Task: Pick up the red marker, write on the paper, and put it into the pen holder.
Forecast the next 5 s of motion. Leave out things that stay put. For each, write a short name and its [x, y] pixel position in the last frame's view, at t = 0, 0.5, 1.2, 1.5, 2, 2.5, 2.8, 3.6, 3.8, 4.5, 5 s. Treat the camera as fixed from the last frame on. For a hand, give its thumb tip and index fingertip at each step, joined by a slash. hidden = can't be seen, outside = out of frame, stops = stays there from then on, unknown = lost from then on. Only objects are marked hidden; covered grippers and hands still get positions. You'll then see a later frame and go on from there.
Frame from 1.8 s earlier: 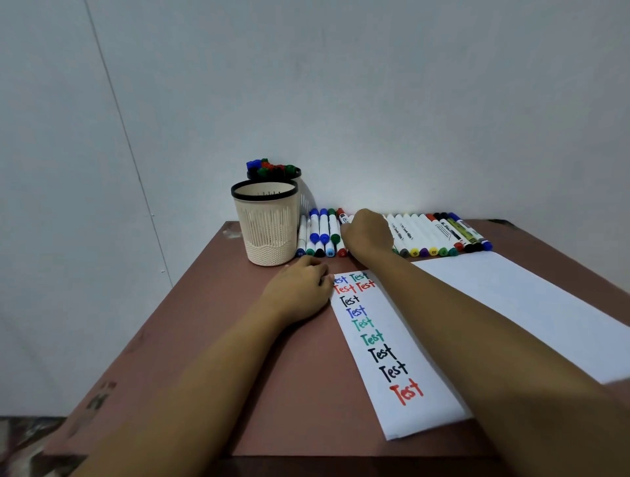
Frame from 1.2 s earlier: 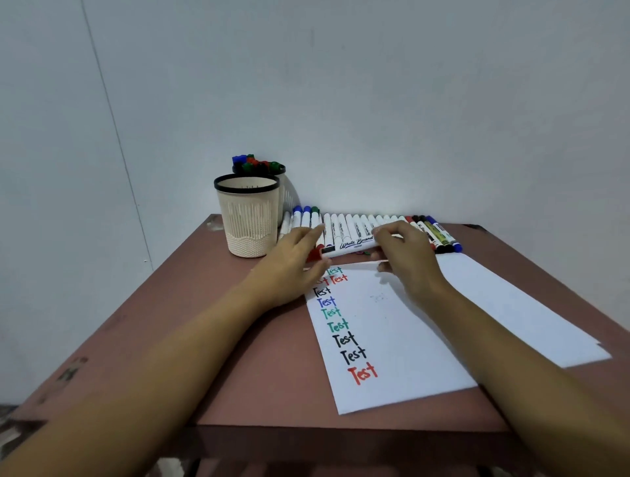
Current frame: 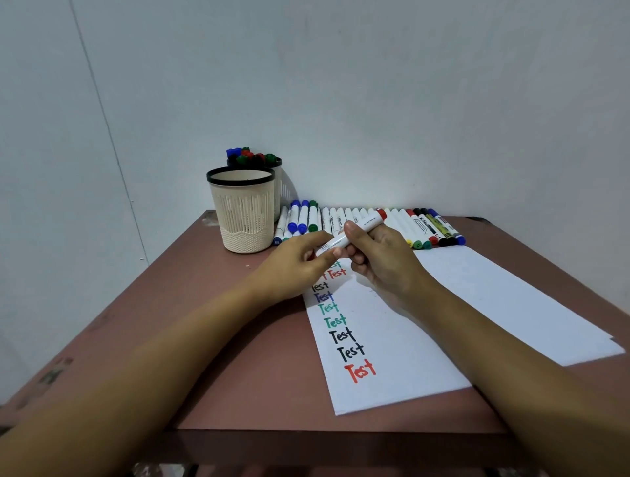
white marker with red end: [346, 236] [345, 232] [378, 230] [371, 233] [368, 236] [367, 235] [376, 233] [374, 235] [374, 233] [376, 233] [379, 233]
red marker cap: hidden hidden [290, 240] [294, 242] [298, 244] [299, 244] stops
left hand: [344, 246]/[336, 257] [343, 244]/[351, 244] [295, 240]/[302, 224] [308, 243]/[294, 219] [310, 249]/[303, 236] [311, 247]/[305, 235] [312, 248]/[305, 235] [312, 248]/[305, 236] [313, 249]/[306, 236] [313, 249]/[307, 237] [313, 248]/[312, 235]
right hand: [344, 221]/[338, 244] [343, 218]/[339, 238] [345, 248]/[348, 248] [339, 256]/[344, 256] [337, 257]/[343, 258] [335, 257]/[343, 259] [343, 252]/[352, 254] [343, 253]/[352, 256] [342, 252]/[353, 256] [346, 247]/[357, 252] [348, 247]/[357, 252]

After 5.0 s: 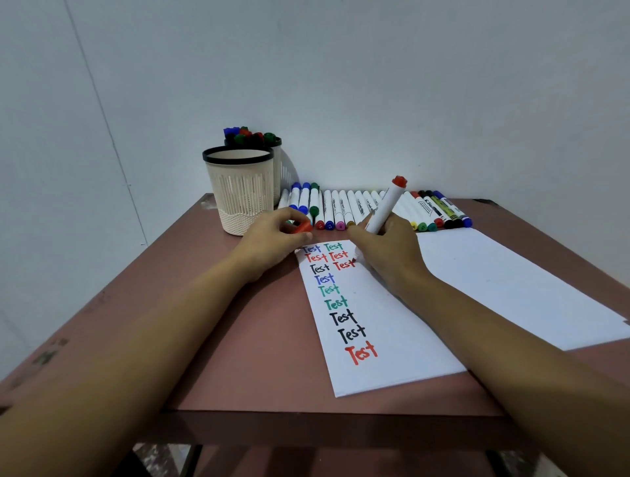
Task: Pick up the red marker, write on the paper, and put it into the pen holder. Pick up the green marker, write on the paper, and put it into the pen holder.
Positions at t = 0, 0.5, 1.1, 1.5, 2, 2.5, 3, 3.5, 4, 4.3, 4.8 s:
white marker with red end: [382, 213] [392, 205] [374, 208] [375, 211] [370, 208] [326, 173] [240, 86] [259, 111] hidden hidden hidden
red marker cap: [302, 228] [319, 229] [328, 224] [333, 222] [327, 221] [292, 171] [215, 53] [252, 90] hidden hidden hidden
left hand: [313, 230]/[312, 216] [325, 232]/[323, 212] [337, 225]/[336, 212] [334, 221]/[334, 222] [334, 219]/[339, 216] [303, 165]/[306, 162] [220, 56]/[221, 58] [253, 100]/[251, 81] [268, 124]/[269, 127] [299, 114]/[306, 108] [305, 245]/[303, 235]
right hand: [349, 229]/[359, 233] [358, 205]/[360, 207] [345, 204]/[349, 219] [344, 208]/[343, 215] [343, 207]/[340, 214] [359, 224]/[353, 222] [349, 245]/[345, 237] [345, 244]/[342, 235] [345, 245]/[343, 233] [347, 246]/[343, 236] [347, 247]/[344, 240]

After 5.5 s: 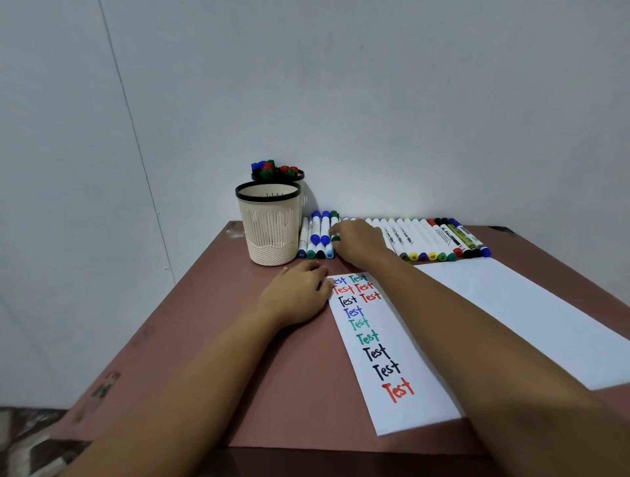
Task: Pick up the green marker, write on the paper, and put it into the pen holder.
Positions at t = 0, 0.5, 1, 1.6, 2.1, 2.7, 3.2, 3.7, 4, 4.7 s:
white marker with green end: [335, 225] [358, 224] [373, 258] [388, 258] [386, 255] [423, 249] [409, 259] stops
green marker cap: [335, 238] [331, 227] [336, 269] [337, 271] [338, 274] [331, 267] [326, 263] stops
left hand: [331, 276]/[329, 268] [327, 256]/[321, 227] [351, 268]/[345, 256] [372, 269]/[359, 276] [380, 266]/[379, 261] [317, 250]/[329, 231] [334, 268]/[327, 251] [334, 267]/[329, 254] stops
right hand: [339, 238]/[333, 231] [384, 223]/[374, 212] [402, 250]/[398, 231] [379, 252]/[375, 266] [384, 248]/[376, 261] [397, 249]/[401, 247] [375, 280]/[380, 282] [373, 282]/[380, 284] [375, 281]/[380, 283] [377, 280]/[387, 286]

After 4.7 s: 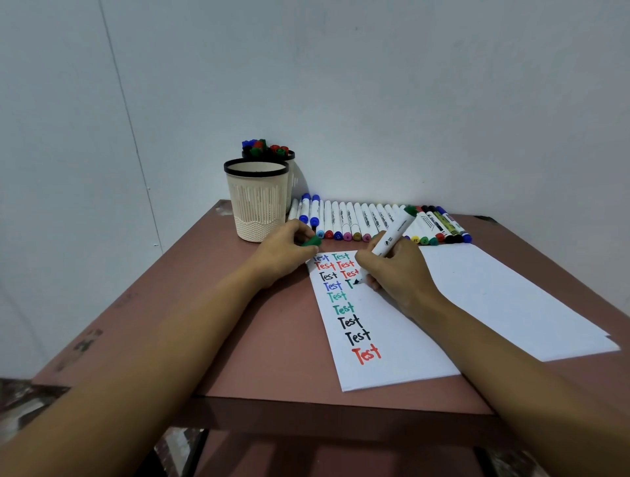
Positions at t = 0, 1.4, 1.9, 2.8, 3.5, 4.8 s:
white marker with green end: [389, 239] [395, 236] [397, 235] [389, 227] [387, 227] [272, 117]
green marker cap: [312, 241] [313, 242] [312, 243] [346, 243] [347, 236] [265, 88]
left hand: [318, 246]/[316, 233] [318, 247]/[316, 234] [318, 246]/[317, 234] [351, 243]/[353, 230] [354, 236]/[354, 231] [267, 95]/[264, 86]
right hand: [358, 257]/[366, 262] [364, 253]/[373, 259] [364, 252]/[373, 259] [362, 226]/[361, 233] [366, 223]/[361, 229] [358, 258]/[355, 244]

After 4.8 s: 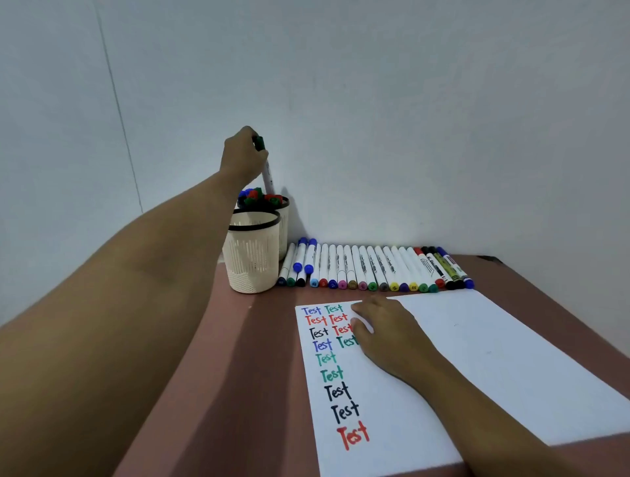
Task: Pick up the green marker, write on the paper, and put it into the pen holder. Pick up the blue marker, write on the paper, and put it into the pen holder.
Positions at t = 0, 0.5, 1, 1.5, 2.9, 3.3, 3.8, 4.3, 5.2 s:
white marker with blue end: [310, 256] [310, 256] [310, 256] [310, 256] [347, 286] [355, 291] [364, 290] [360, 288] [389, 296]
blue marker cap: [308, 269] [308, 269] [308, 269] [308, 269] [306, 292] [312, 300] hidden hidden [289, 289]
left hand: [260, 150]/[257, 141] [279, 184]/[275, 194] [293, 179]/[294, 164] [302, 300]/[305, 286] [316, 299]/[316, 270] [321, 302]/[321, 290] [346, 301]/[343, 283] [344, 302]/[338, 283] [298, 291]/[298, 264]
right hand: [351, 311]/[349, 294] [351, 311]/[348, 293] [352, 312]/[351, 295] [348, 300]/[352, 302] [386, 281]/[368, 274] [356, 286]/[352, 289] [366, 276]/[360, 289] [367, 275]/[355, 285] [353, 316]/[355, 316]

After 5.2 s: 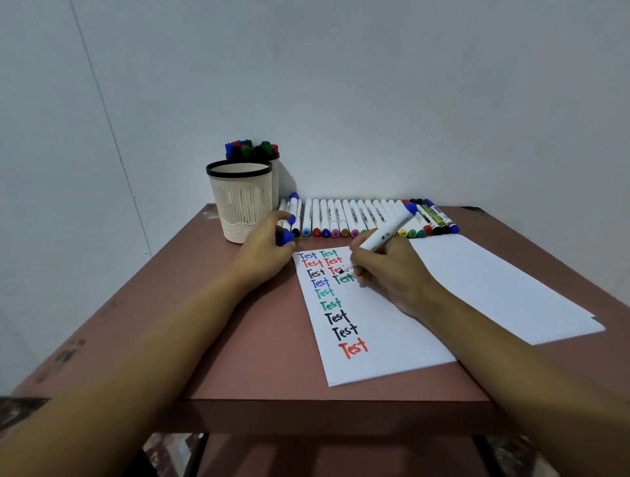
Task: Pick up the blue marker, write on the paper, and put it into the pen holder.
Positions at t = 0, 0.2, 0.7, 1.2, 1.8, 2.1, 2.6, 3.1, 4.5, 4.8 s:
blue marker cap: [285, 237] [289, 238] [292, 240] [292, 240] [292, 241] [292, 241] [292, 242] [292, 242] [332, 243] [333, 242]
left hand: [294, 238]/[292, 213] [298, 241]/[289, 224] [298, 242]/[291, 231] [298, 243]/[292, 232] [299, 244]/[293, 232] [299, 244]/[294, 232] [299, 244]/[295, 232] [299, 246]/[295, 233] [342, 241]/[340, 238] [342, 238]/[342, 242]
right hand: [348, 255]/[350, 254] [346, 262]/[353, 264] [343, 264]/[352, 266] [345, 260]/[355, 267] [345, 259]/[356, 265] [348, 256]/[356, 262] [352, 251]/[361, 260] [355, 251]/[365, 261] [350, 226]/[346, 237] [351, 225]/[348, 235]

